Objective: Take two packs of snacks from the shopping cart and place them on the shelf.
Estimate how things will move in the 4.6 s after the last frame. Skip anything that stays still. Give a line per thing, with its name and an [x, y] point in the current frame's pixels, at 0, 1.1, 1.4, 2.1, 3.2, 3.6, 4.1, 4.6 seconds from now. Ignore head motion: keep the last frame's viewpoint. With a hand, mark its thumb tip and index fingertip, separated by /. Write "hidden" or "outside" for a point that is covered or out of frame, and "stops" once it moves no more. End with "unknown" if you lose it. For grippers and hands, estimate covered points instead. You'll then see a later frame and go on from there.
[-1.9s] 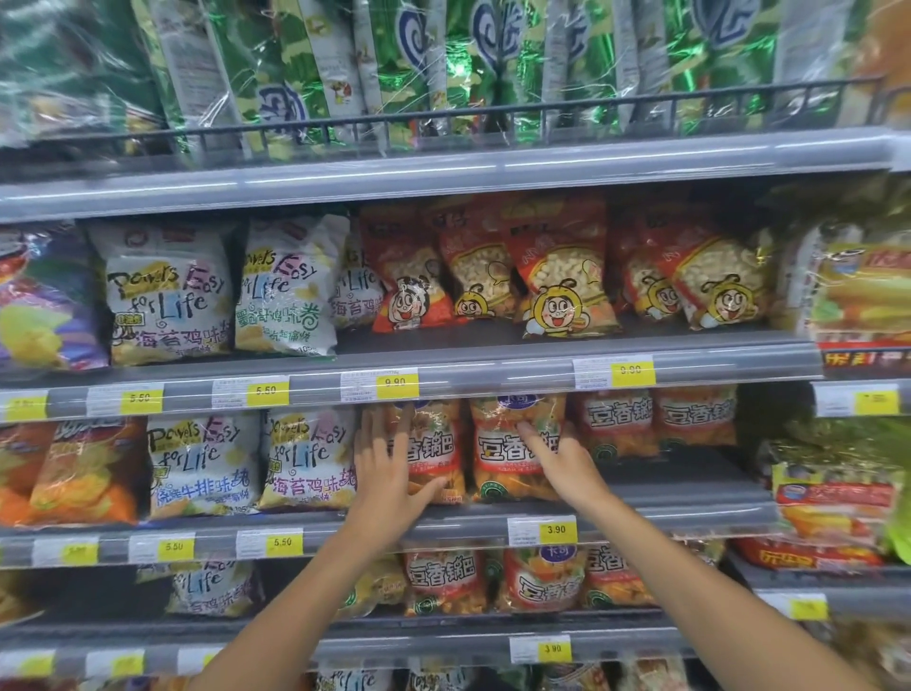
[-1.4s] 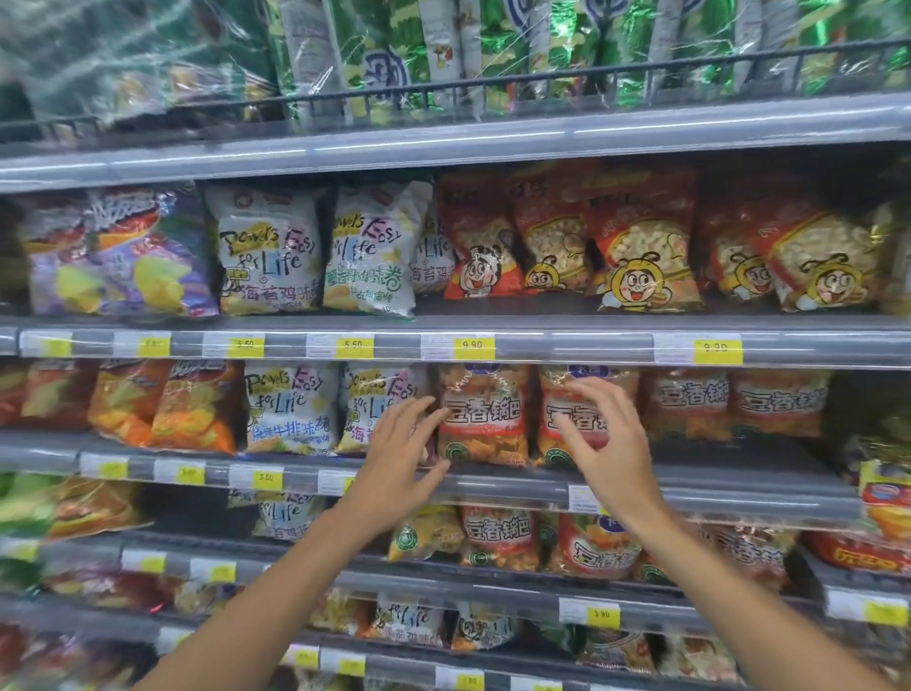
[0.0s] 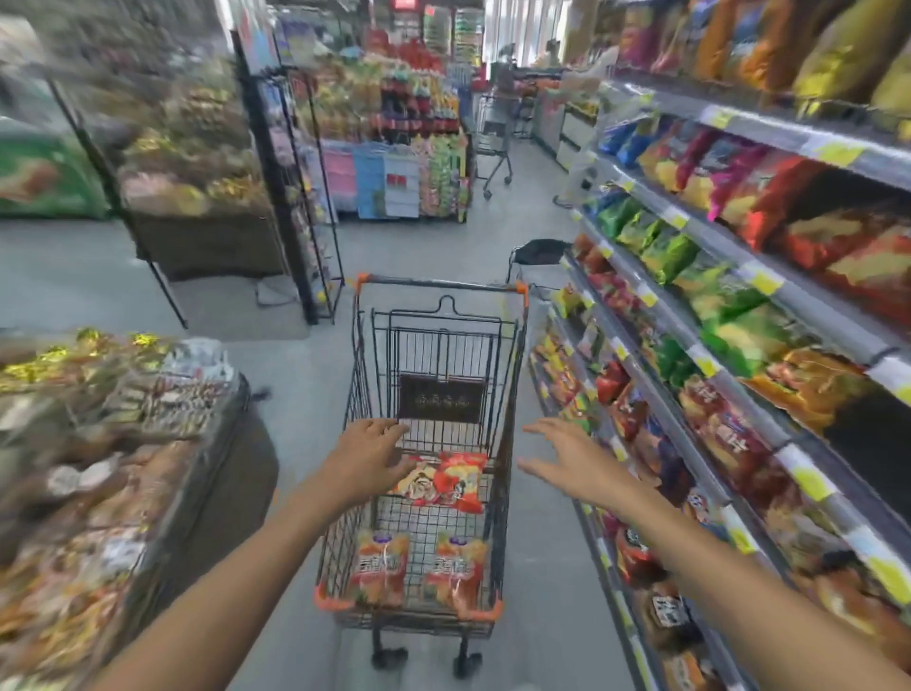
orange rice cracker bag: [380, 567] [392, 542] [378, 566] [377, 579] [388, 572] [384, 460] [370, 333] [440, 268]
orange rice cracker bag: [455, 573] [456, 551] [452, 580] [450, 583] [452, 557] [455, 473] [465, 356] [592, 303]
left hand: [421, 456]/[410, 420] [400, 524]/[394, 514] [382, 554]/[376, 542] [382, 565]/[368, 546] [401, 559]/[388, 545] [397, 457]/[376, 447] [380, 343]/[368, 323] [456, 293]/[441, 261]
right hand: [515, 458]/[527, 428] [451, 534]/[463, 526] [438, 565]/[456, 571] [429, 562]/[456, 565] [435, 539]/[466, 534] [435, 468]/[468, 458] [451, 364]/[486, 352] [576, 327]/[628, 306]

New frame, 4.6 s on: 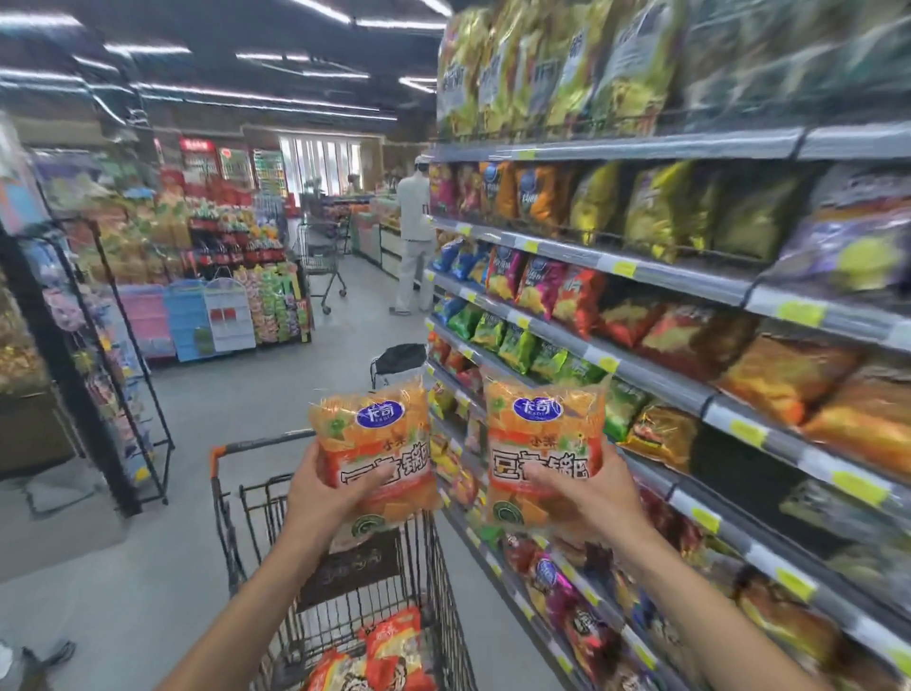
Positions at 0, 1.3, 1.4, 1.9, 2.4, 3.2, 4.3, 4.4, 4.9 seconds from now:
orange rice cracker bag: [377, 462] outside outside hidden hidden hidden hidden hidden hidden
left hand: [394, 478]/[357, 438] outside outside unknown

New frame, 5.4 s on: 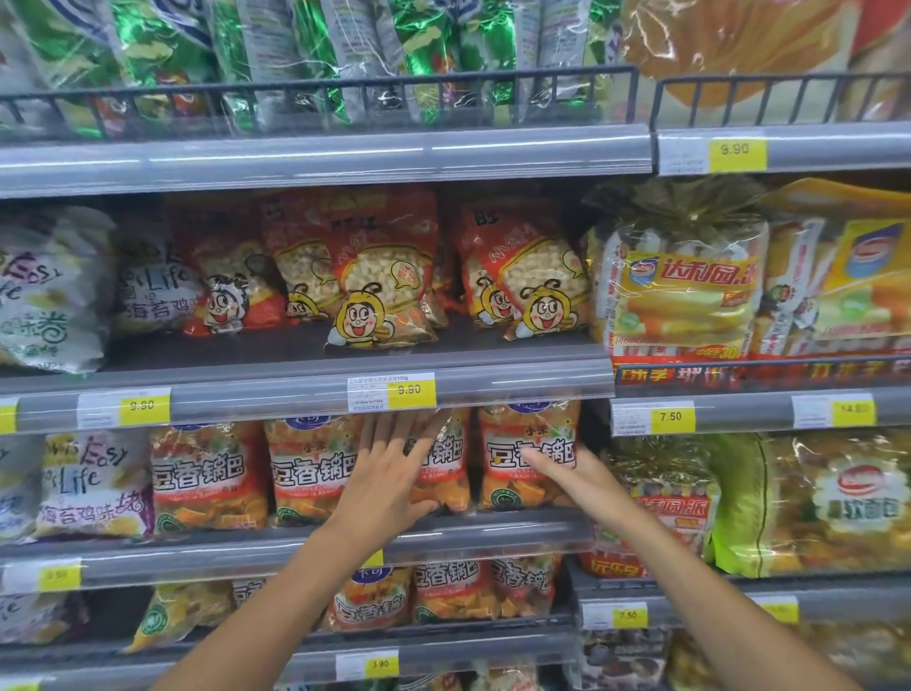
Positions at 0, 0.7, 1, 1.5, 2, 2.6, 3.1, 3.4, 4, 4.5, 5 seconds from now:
left hand: [440, 501]/[428, 427] [434, 507]/[432, 448] [424, 526]/[421, 455] [136, 690]/[137, 620] outside unknown
right hand: [518, 453]/[525, 452] [512, 489]/[525, 426] [490, 502]/[496, 443] [226, 648]/[211, 577] outside unknown

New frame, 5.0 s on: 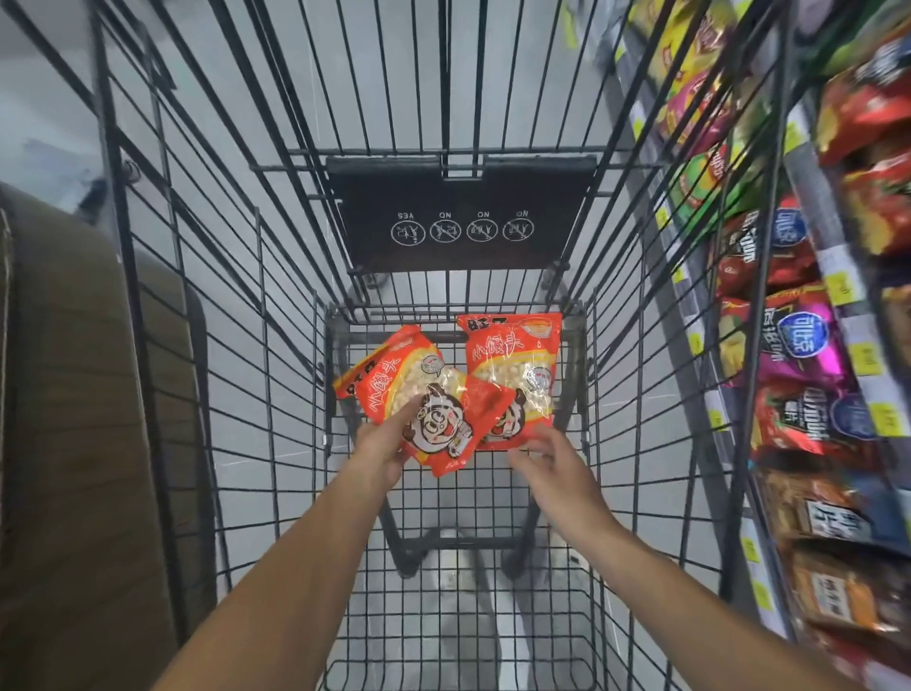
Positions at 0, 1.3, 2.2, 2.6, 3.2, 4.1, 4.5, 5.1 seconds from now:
red mini bun snack bag: [424, 399] [375, 408] hidden hidden hidden hidden hidden hidden
red mini bun snack bag: [512, 376] [503, 395] hidden hidden hidden hidden hidden hidden
left hand: [425, 401]/[409, 412] [374, 419]/[361, 404] unknown
right hand: [512, 447]/[529, 424] [492, 414]/[516, 408] unknown

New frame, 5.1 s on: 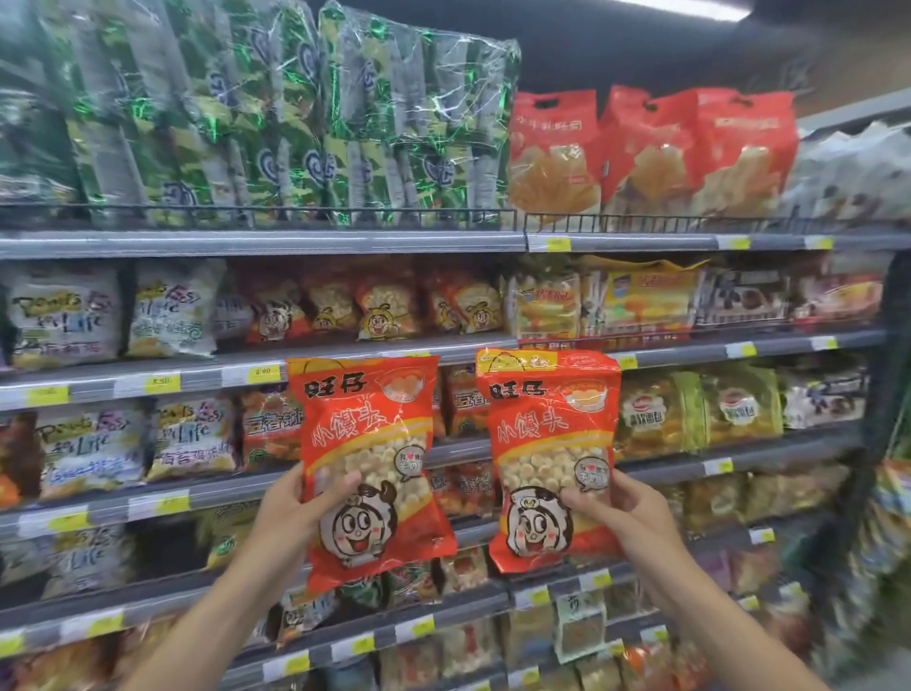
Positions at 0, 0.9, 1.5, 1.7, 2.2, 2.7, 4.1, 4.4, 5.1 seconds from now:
red mini bun snack bag: [370, 469] [379, 325] [377, 304] stops
red mini bun snack bag: [551, 456] [474, 337] [470, 317] [474, 318] [460, 312] [451, 296] stops
left hand: [363, 476]/[355, 451] [369, 317]/[371, 323] [373, 286]/[349, 280] [379, 277]/[349, 275] [375, 287]/[351, 284] [368, 297]/[359, 287] [401, 364]/[409, 347] [430, 422]/[438, 395] [421, 435]/[422, 400]
right hand: [561, 497]/[565, 472] [483, 355]/[497, 346] [473, 335]/[478, 326] [478, 334]/[481, 324] [464, 317]/[466, 311] [454, 296]/[466, 286] [456, 364]/[454, 337] [471, 418]/[467, 387] [471, 419]/[466, 391]

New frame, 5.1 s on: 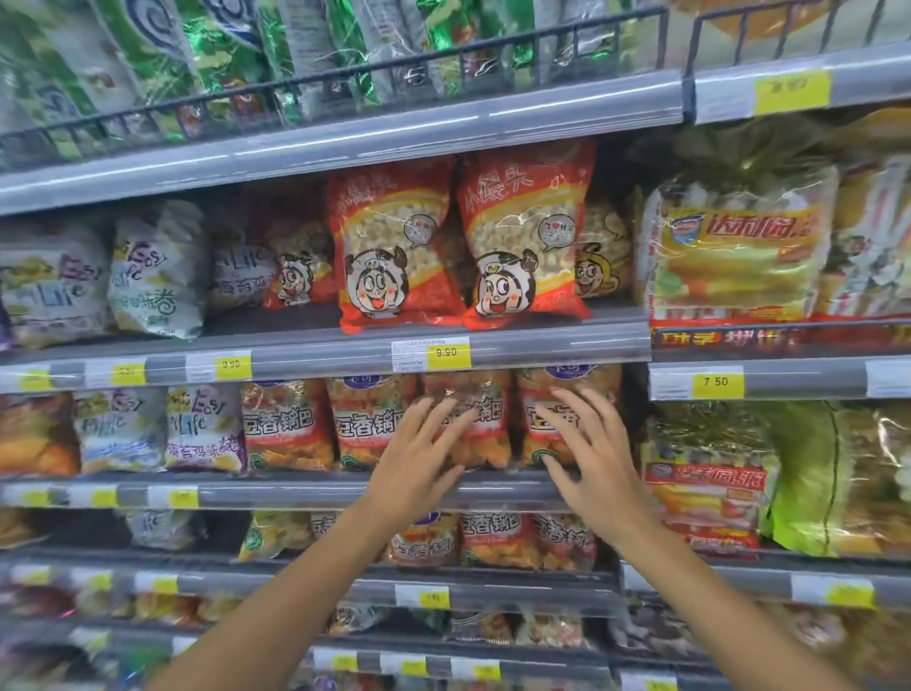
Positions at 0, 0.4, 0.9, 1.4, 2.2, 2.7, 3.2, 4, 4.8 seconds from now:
left hand: [461, 470]/[466, 413] [350, 475]/[344, 425] [274, 480]/[282, 430] [257, 489]/[266, 442] [98, 483]/[94, 436] [108, 475]/[103, 437] [97, 468]/[94, 434] outside outside
right hand: [547, 455]/[542, 408] [439, 485]/[424, 436] [340, 448]/[351, 396] [320, 452]/[328, 403] [160, 465]/[164, 416] [167, 459]/[159, 415] [153, 457]/[160, 412] outside outside/[6, 423]

